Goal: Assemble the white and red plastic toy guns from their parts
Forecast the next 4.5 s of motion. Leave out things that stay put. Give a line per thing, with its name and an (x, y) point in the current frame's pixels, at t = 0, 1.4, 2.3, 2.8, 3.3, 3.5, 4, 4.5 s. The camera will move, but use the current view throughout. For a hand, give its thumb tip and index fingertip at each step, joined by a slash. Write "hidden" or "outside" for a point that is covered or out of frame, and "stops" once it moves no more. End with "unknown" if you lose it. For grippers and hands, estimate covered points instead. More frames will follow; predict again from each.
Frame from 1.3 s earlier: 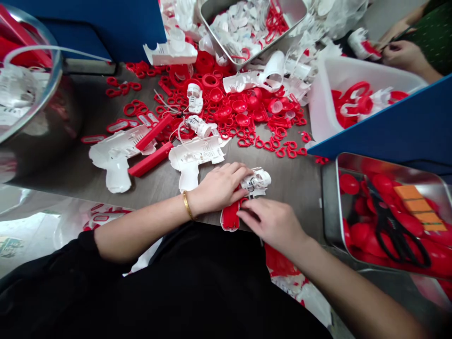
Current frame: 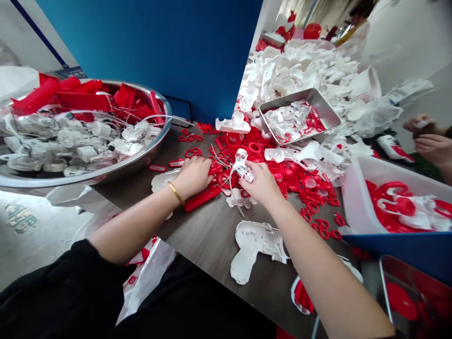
white toy gun half shell: (256, 241) (260, 245) (264, 247) (252, 249) (252, 249) (252, 249) (252, 249) (254, 245)
red rectangular battery box: (203, 197) (240, 252) (246, 253) (243, 257) stops
white motor mechanism with tube: (244, 169) (280, 218) (284, 215) (265, 216) (248, 199) (250, 202) (243, 199) (241, 208)
left hand: (210, 174)/(207, 167) (245, 233)/(235, 236) (248, 236)/(241, 233) (261, 211)/(256, 212) (256, 210)/(249, 206) (259, 213)/(252, 203) (246, 203)/(246, 205) (245, 212)/(236, 217)
right hand: (243, 181)/(245, 164) (277, 228)/(282, 205) (280, 225)/(286, 202) (271, 233)/(273, 232) (265, 246)/(267, 234) (247, 228)/(250, 229) (255, 238)/(255, 230) (261, 243)/(259, 231)

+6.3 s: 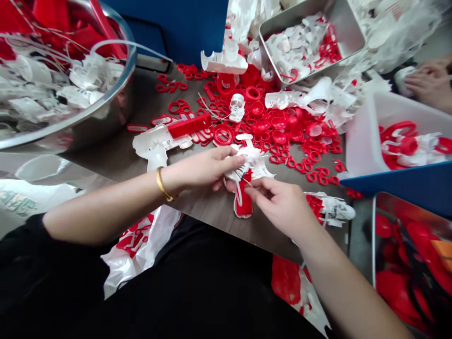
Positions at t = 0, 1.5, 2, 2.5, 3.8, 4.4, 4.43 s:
white toy gun half shell: (251, 175) (227, 198) (223, 204) (231, 181) (239, 171) (235, 182) (234, 182)
red rectangular battery box: (244, 195) (224, 204) (220, 208) (227, 191) (222, 184) (226, 188) (225, 187)
white motor mechanism with tube: (240, 164) (249, 160) (255, 176) (252, 187) (260, 179) (255, 184) (252, 185)
left hand: (249, 160)/(245, 171) (248, 167)/(240, 161) (255, 191)/(247, 174) (233, 183)/(232, 170) (229, 168)/(220, 175) (239, 187)/(241, 171) (239, 188)/(241, 171)
right hand: (248, 187)/(246, 188) (244, 181)/(247, 183) (252, 188)/(254, 157) (249, 191)/(248, 173) (253, 185)/(259, 171) (253, 189)/(254, 169) (251, 191)/(250, 169)

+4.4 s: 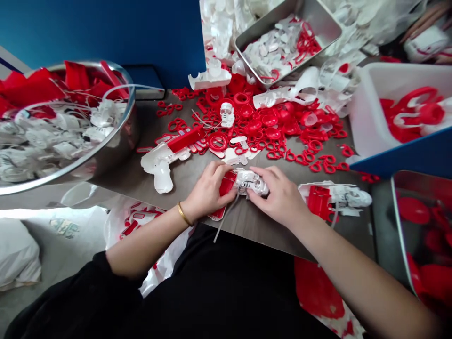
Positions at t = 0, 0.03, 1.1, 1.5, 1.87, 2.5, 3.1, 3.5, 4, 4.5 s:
white toy gun half shell: (232, 184) (231, 183) (236, 183) (235, 180) (235, 183) (235, 181) (235, 181) (236, 185) (237, 185) (249, 182)
red rectangular battery box: (225, 190) (224, 190) (225, 193) (225, 191) (224, 194) (226, 193) (226, 193) (225, 198) (227, 199) hidden
white motor mechanism with tube: (251, 183) (249, 184) (255, 178) (256, 176) (256, 172) (257, 178) (256, 180) (257, 180) stops
left hand: (236, 188)/(236, 172) (237, 189)/(236, 172) (241, 184)/(232, 171) (243, 182)/(232, 169) (241, 183)/(232, 170) (241, 186)/(232, 170) (241, 187)/(233, 171) (240, 189)/(235, 175) (243, 189)/(237, 173) (249, 183)/(245, 181)
right hand: (250, 188)/(248, 168) (249, 189)/(245, 169) (258, 182)/(255, 174) (259, 177)/(255, 171) (262, 176)/(258, 167) (260, 177)/(257, 172) (257, 185)/(255, 176) (256, 185)/(259, 177) (256, 184)/(261, 178) (255, 189)/(258, 180)

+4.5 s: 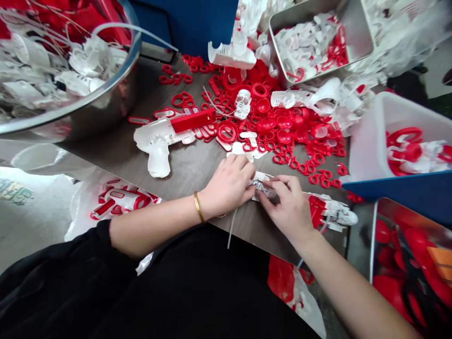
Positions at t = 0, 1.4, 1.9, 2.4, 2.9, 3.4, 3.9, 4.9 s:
white toy gun half shell: (254, 183) (239, 185) (240, 183) (240, 175) (235, 176) (239, 178) (239, 184) (236, 183)
red rectangular battery box: hidden (221, 203) (223, 206) (232, 192) (225, 186) (225, 191) (225, 196) (222, 196)
white motor mechanism with tube: (263, 186) (261, 182) (261, 182) (255, 167) (251, 168) (264, 166) (265, 176) (258, 188)
left hand: (254, 184)/(250, 181) (257, 188)/(253, 176) (254, 187)/(258, 175) (236, 175)/(246, 163) (230, 168)/(239, 165) (230, 174)/(239, 169) (242, 180)/(251, 166) (242, 193)/(240, 166)
right hand: (259, 191)/(263, 182) (270, 190)/(270, 196) (286, 177)/(288, 187) (262, 175)/(263, 176) (258, 177)/(269, 177) (271, 176)/(279, 179) (270, 187)/(278, 190) (261, 194)/(260, 177)

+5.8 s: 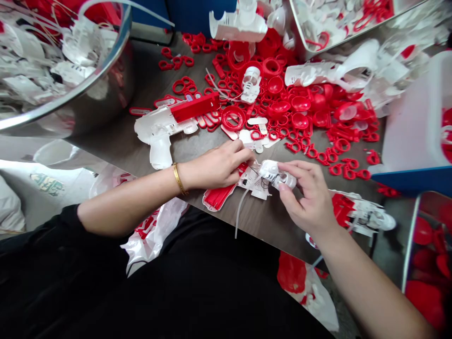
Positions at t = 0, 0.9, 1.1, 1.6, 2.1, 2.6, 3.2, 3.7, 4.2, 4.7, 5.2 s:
white toy gun half shell: (242, 179) (246, 172) (245, 176) (240, 176) (239, 179) (238, 183) (242, 175) (241, 168) (244, 176) (240, 168) (240, 165)
red rectangular battery box: (222, 192) (231, 187) (228, 190) (228, 192) (226, 199) (226, 201) (233, 194) (228, 181) (226, 191) (222, 180) (223, 177)
white motor mechanism with tube: (277, 175) (281, 166) (278, 176) (266, 163) (273, 179) (265, 190) (271, 177) (272, 173) (270, 174) (261, 171) (259, 169)
left hand: (238, 170)/(251, 165) (236, 168)/(246, 163) (239, 169)/(253, 155) (263, 172)/(262, 152) (254, 185)/(263, 166) (257, 178)/(258, 174) (256, 174)/(251, 173) (243, 216)/(229, 204) (241, 187)/(252, 163) (241, 174)/(241, 158) (240, 173)/(239, 157)
right hand: (281, 186)/(278, 167) (286, 175)/(290, 155) (283, 181)/(277, 163) (270, 171)/(277, 139) (278, 179)/(271, 167) (258, 198)/(276, 169) (261, 190)/(276, 179) (264, 188)/(280, 174) (276, 181)/(266, 167) (271, 173)/(265, 163) (266, 173)/(260, 162)

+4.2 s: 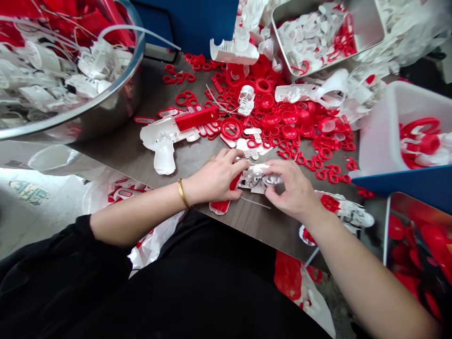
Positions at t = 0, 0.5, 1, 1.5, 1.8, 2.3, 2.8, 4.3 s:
white toy gun half shell: (242, 180) (238, 173) (238, 170) (237, 177) (237, 174) (234, 180) (235, 177) (280, 188)
red rectangular battery box: (226, 194) (222, 184) (223, 181) (224, 175) (225, 171) (219, 198) (220, 199) (278, 203)
white motor mechanism with tube: (265, 177) (257, 175) (255, 174) (257, 180) (255, 183) (262, 181) (257, 174) (307, 171)
left hand: (239, 190)/(249, 168) (239, 178)/(238, 163) (238, 177)/(237, 162) (252, 188)/(247, 186) (234, 201)/(243, 190) (249, 182)/(259, 175) (253, 186)/(255, 169) (175, 146)/(164, 111)
right hand: (270, 183)/(262, 171) (266, 177)/(260, 168) (261, 177)/(255, 168) (257, 189)/(254, 176) (248, 187)/(252, 177) (243, 196)/(247, 201) (295, 160)/(291, 157) (273, 194)/(262, 173)

